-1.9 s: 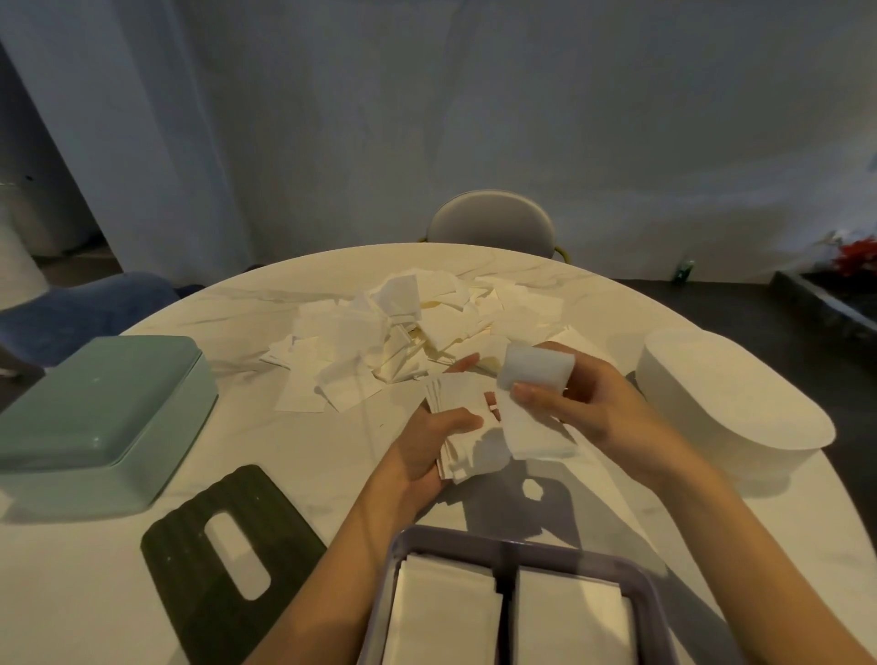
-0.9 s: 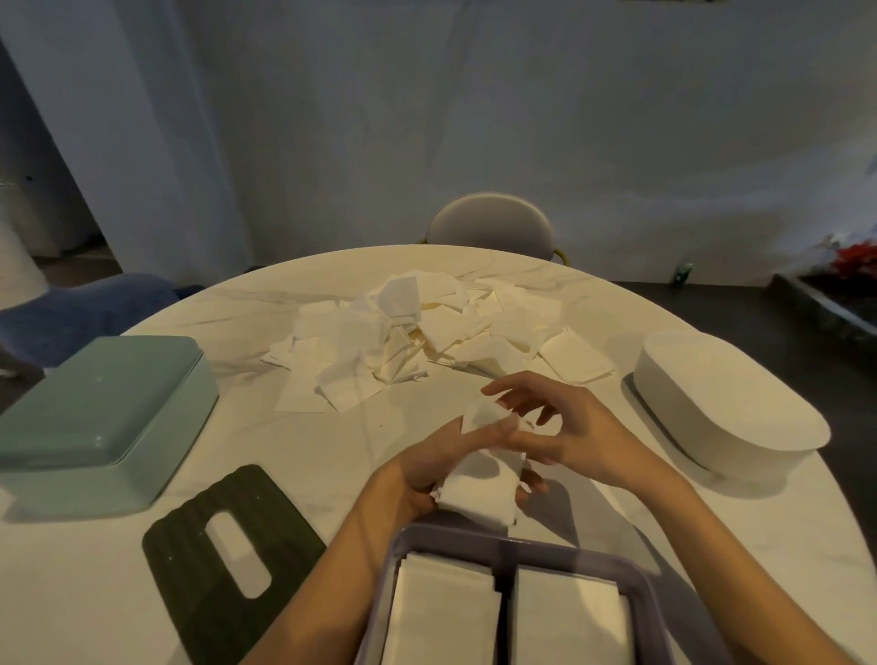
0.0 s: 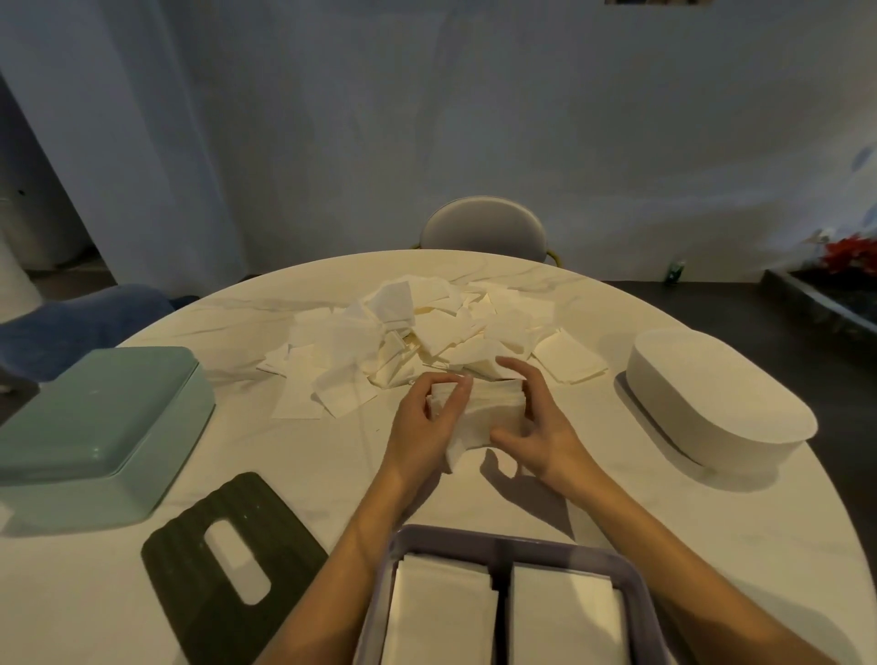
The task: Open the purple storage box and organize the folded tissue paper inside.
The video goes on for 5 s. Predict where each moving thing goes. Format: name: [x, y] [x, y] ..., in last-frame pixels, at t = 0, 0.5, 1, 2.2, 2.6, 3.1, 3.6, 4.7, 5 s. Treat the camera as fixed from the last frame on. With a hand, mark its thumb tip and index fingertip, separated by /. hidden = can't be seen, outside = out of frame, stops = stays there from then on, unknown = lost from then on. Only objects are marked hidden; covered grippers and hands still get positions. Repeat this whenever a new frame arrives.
stack of folded white tissues: [478, 411] [467, 413] [471, 407] [473, 410] [499, 425] [570, 570] [581, 599] stops
left hand: [469, 383]/[468, 380] [441, 373]/[461, 383] [472, 418]/[457, 379] [458, 425]/[448, 389] [501, 476]/[478, 402] [561, 658]/[504, 562] outside/[522, 600] [442, 374]/[439, 386] [435, 365]/[439, 382]
right hand: [478, 434]/[496, 365] [475, 423]/[473, 367] [495, 405]/[486, 372] [502, 420]/[492, 388] [519, 394]/[507, 385] [596, 537]/[582, 532] [584, 572]/[590, 529] [474, 385]/[481, 348] [486, 359]/[482, 347]

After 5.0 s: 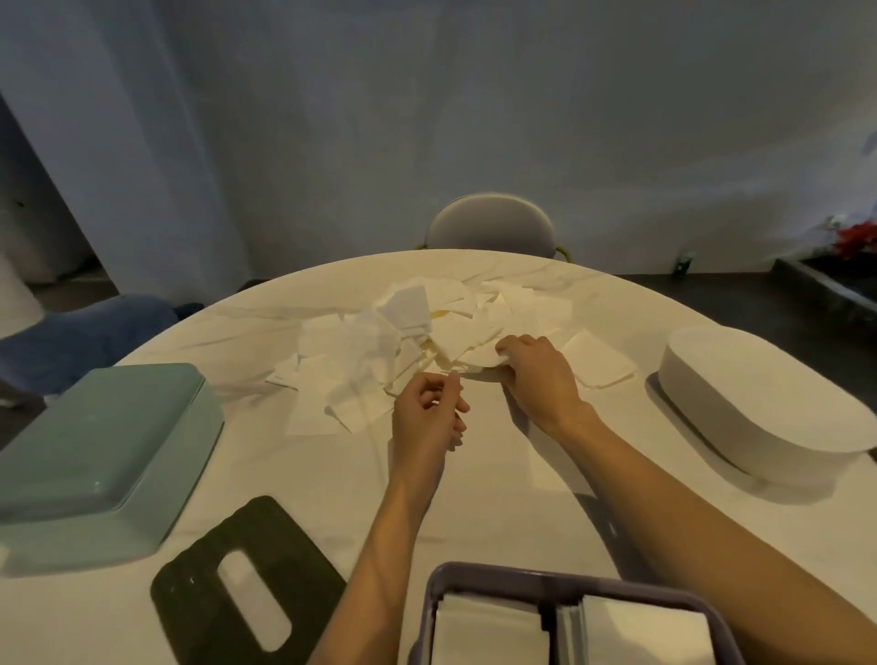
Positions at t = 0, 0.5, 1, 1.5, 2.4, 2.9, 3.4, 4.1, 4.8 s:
stack of folded white tissues: [486, 357] [518, 338] [519, 441] [496, 413] [485, 424] [479, 420] [427, 408] [423, 409] [477, 442]
loose white tissue sheets: hidden hidden hidden hidden hidden hidden [522, 420] [510, 338] [488, 342]
left hand: [455, 374]/[460, 392] [446, 372]/[449, 386] [458, 362]/[523, 383] [455, 377]/[486, 375] [471, 381]/[493, 382] [451, 370]/[498, 373] [413, 360]/[438, 365] [412, 366]/[434, 370] [495, 378]/[527, 387]
right hand: [505, 364]/[501, 351] [525, 316]/[534, 298] [493, 401]/[483, 373] [502, 406]/[510, 374] [486, 391]/[497, 384] [473, 350]/[475, 348] [516, 465]/[492, 396] [522, 322]/[520, 311] [482, 350]/[492, 355]

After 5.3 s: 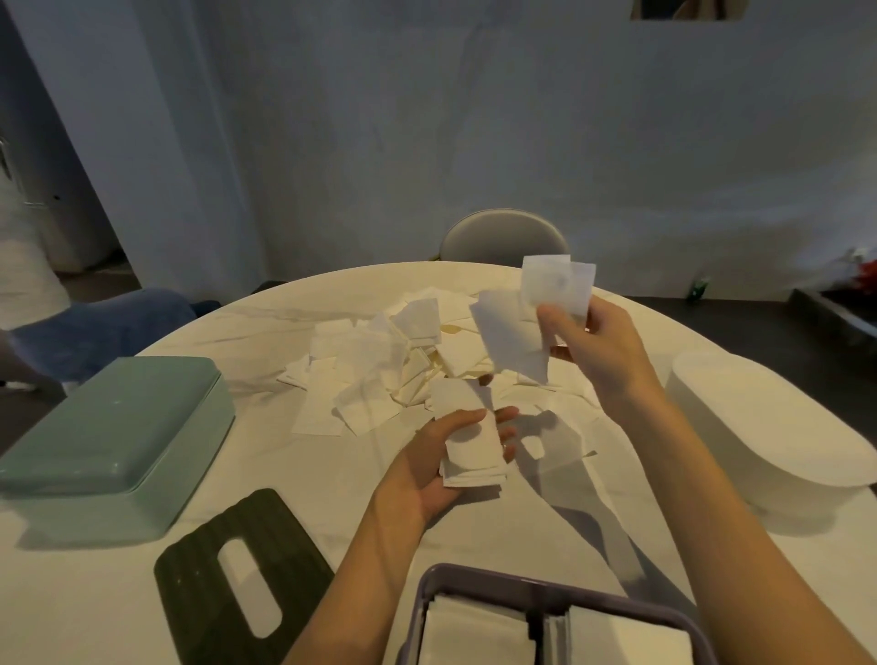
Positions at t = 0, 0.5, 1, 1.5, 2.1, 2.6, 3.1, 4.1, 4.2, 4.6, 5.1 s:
stack of folded white tissues: [469, 435] [469, 432] [484, 447] [479, 444] [481, 452] [475, 440] [472, 434] [442, 427] stops
loose white tissue sheets: [537, 308] [495, 365] [486, 390] [479, 355] [487, 438] [496, 403] [477, 432] hidden hidden hidden hidden
left hand: [502, 419]/[513, 413] [433, 372]/[486, 381] [449, 368]/[525, 400] [473, 386]/[509, 404] [469, 374]/[515, 412] [497, 414]/[499, 403] [475, 394]/[485, 400] [455, 391]/[460, 392] [452, 392]/[456, 390] [452, 391]/[456, 385] [449, 388]/[458, 380]
right hand: [544, 299]/[545, 297] [488, 372]/[498, 343] [484, 394]/[478, 363] [497, 333]/[482, 331] [498, 348]/[489, 346] [498, 332]/[480, 335] [479, 393]/[480, 375] [524, 467]/[515, 422] [522, 464]/[517, 417] [513, 418]/[509, 410] [519, 465]/[518, 422]

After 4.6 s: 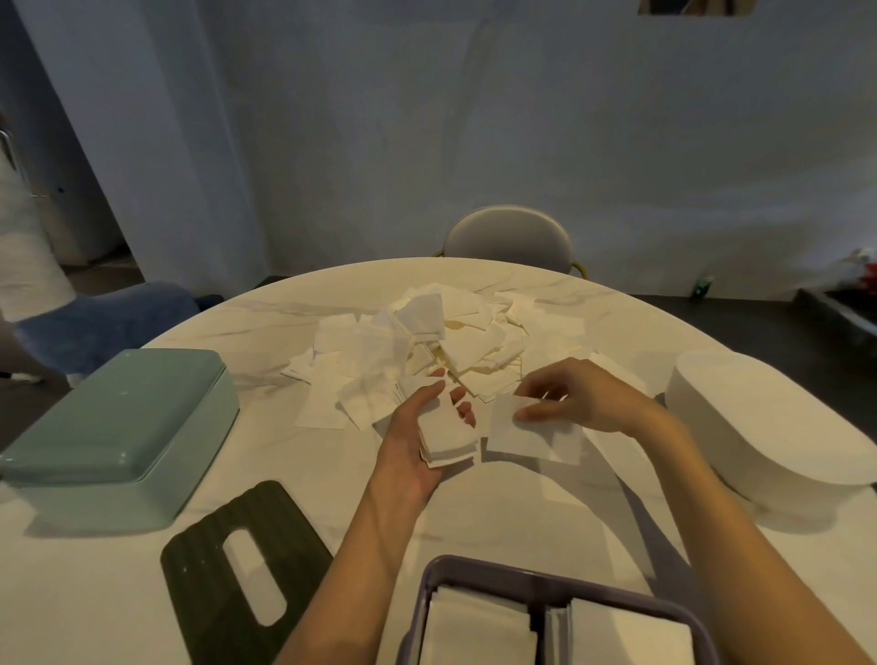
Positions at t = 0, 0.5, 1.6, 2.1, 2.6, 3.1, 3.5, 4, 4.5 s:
stack of folded white tissues: [444, 424] [444, 424] [475, 462] [479, 453] [493, 423] [498, 435] [496, 432] [490, 438] [497, 439]
folded white tissue: [532, 428] [533, 444] [481, 403] [481, 446] hidden hidden hidden hidden hidden
left hand: [456, 386]/[460, 380] [452, 383]/[462, 375] [474, 361]/[520, 394] [487, 377]/[523, 407] [487, 443]/[482, 416] [478, 382]/[481, 401] [464, 379]/[472, 395] [455, 386]/[460, 383] [497, 444]/[486, 418]
right hand: [516, 413]/[511, 405] [521, 460]/[520, 418] [497, 355]/[494, 347] [474, 408]/[472, 376] [516, 418]/[513, 382] [500, 454]/[512, 395] [494, 469]/[513, 398] [478, 471]/[499, 382] [521, 438]/[519, 410]

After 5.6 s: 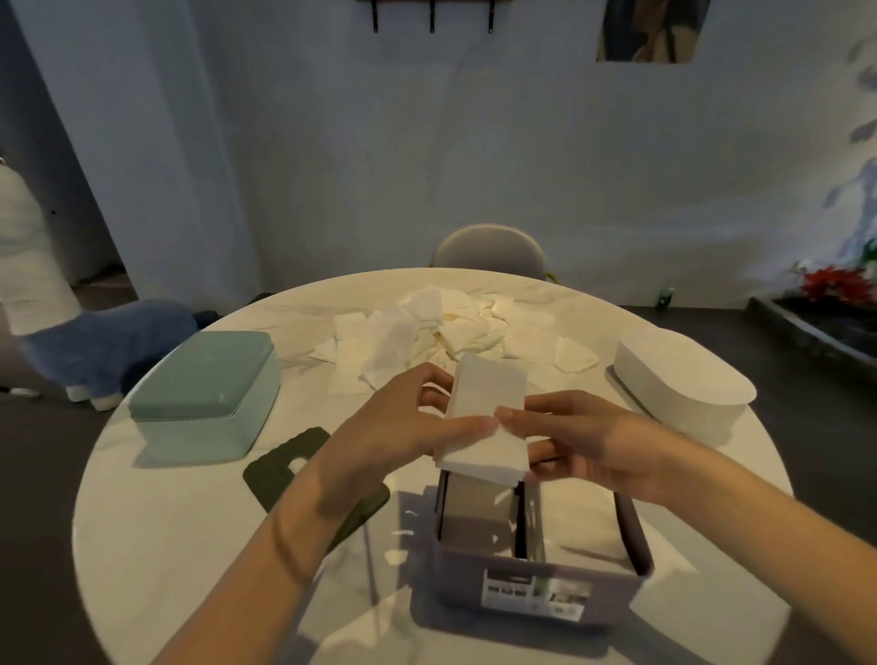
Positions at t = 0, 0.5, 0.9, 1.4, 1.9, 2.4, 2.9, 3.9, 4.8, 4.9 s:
stack of folded white tissues: [485, 417] [489, 490] [490, 489] [485, 499] stops
stack of folded white tissues: [574, 355] [574, 355] [574, 355] [574, 355] [574, 357] [572, 360] [528, 328] [492, 404] [481, 400] [467, 393]
left hand: [496, 411]/[467, 382] [462, 473]/[440, 450] [458, 482]/[440, 453] [456, 466]/[434, 446] [474, 385]/[467, 389] [460, 363]/[466, 371] [467, 350]/[466, 361] [463, 354]/[469, 363] [496, 357]/[510, 378] [479, 351]/[495, 371]
right hand: [500, 418]/[488, 424] [498, 504]/[494, 498] [503, 491]/[517, 514] [519, 481]/[525, 510] [581, 381]/[574, 355] [565, 360]/[559, 349] [542, 308]/[535, 312] [488, 390]/[503, 344] [505, 343]/[510, 334] [511, 356]/[532, 337]

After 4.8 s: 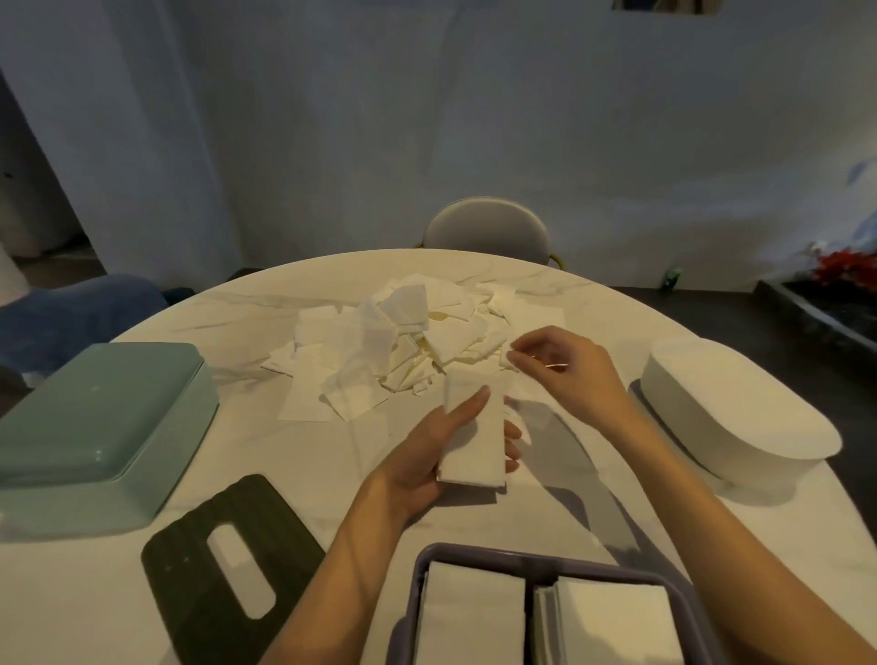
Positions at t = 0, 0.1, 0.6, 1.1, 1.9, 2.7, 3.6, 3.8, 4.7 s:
stack of folded white tissues: [474, 429] [455, 419] [442, 414] [443, 411] [442, 411] [439, 412] [437, 414] [429, 410] [465, 438]
folded white tissue: [544, 404] [544, 404] [538, 389] [542, 380] [552, 373] [543, 379] [523, 408] [519, 441] [495, 444]
left hand: [495, 389]/[512, 411] [472, 377]/[492, 399] [448, 373]/[469, 390] [448, 374]/[477, 397] [448, 374]/[475, 395] [445, 375]/[475, 397] [442, 372]/[467, 397] [434, 369]/[466, 395] [441, 373]/[487, 377]
right hand: [507, 361]/[514, 348] [513, 372]/[539, 346] [531, 400]/[551, 374] [535, 371]/[544, 357] [523, 341]/[550, 353] [543, 370]/[575, 385] [526, 426]/[534, 402] [512, 435]/[513, 409] [482, 409]/[491, 392]

